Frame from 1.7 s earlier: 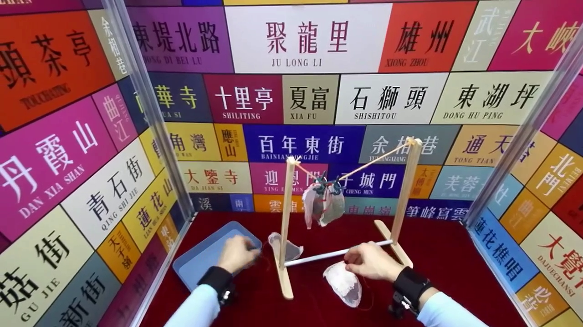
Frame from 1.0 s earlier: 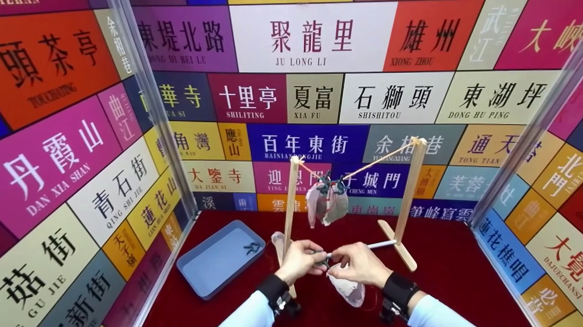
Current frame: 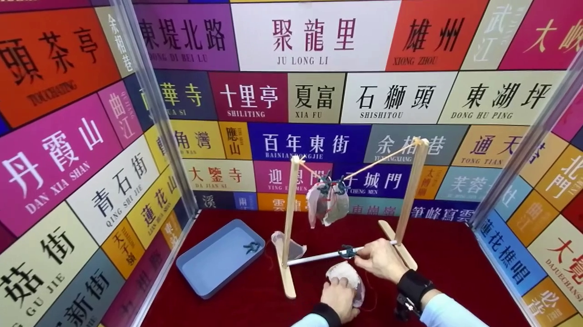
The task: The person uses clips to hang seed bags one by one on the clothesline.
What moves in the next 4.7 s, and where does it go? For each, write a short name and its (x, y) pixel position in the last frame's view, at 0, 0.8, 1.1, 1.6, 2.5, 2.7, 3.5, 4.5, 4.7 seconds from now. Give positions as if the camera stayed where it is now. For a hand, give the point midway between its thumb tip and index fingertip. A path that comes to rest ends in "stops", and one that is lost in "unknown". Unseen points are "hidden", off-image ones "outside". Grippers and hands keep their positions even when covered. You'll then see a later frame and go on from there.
dark green clip: (347, 253) (359, 224) (371, 188) (372, 176) (360, 186) (362, 185) (357, 183) stops
white mesh seed bag: (347, 281) (360, 261) (366, 253) (359, 224) (355, 203) stops
left hand: (361, 297) (363, 253) (371, 230) (365, 204) (361, 178) (360, 180) (349, 224) (242, 249) (258, 249)
right hand: (364, 256) (376, 226) (385, 191) (392, 173) (378, 182) (375, 184) (372, 202) (382, 259) (385, 261)

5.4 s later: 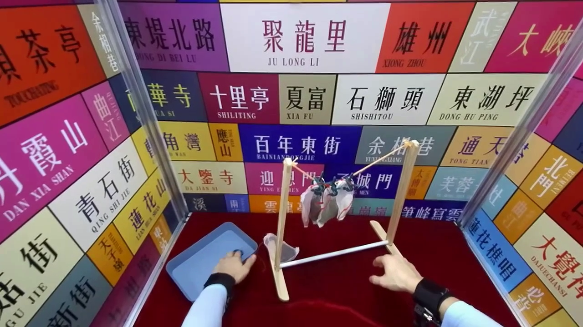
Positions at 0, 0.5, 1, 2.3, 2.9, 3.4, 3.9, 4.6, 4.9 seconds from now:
dark green clip: (239, 253) hidden hidden (331, 268) (344, 278) (347, 285) (352, 279) (368, 225) (381, 178)
white mesh seed bag: (281, 250) (281, 250) (281, 250) (281, 250) (282, 250) (284, 250) (285, 249) (269, 249) (295, 261)
left hand: (252, 250) (232, 263) (232, 257) (327, 254) (279, 243) (283, 231) (283, 235) (279, 230) (304, 244)
right hand: (378, 268) (378, 272) (377, 275) (341, 269) (359, 281) (363, 285) (366, 280) (384, 226) (398, 177)

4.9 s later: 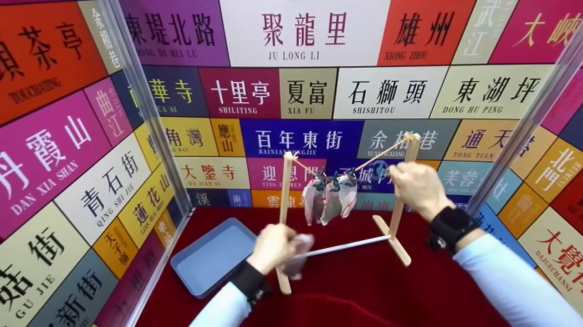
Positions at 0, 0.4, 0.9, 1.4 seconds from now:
white mesh seed bag: (296, 254) (357, 237) (367, 193) hidden
left hand: (305, 238) (364, 216) (368, 177) unknown
right hand: (399, 171) (395, 156) (399, 160) unknown

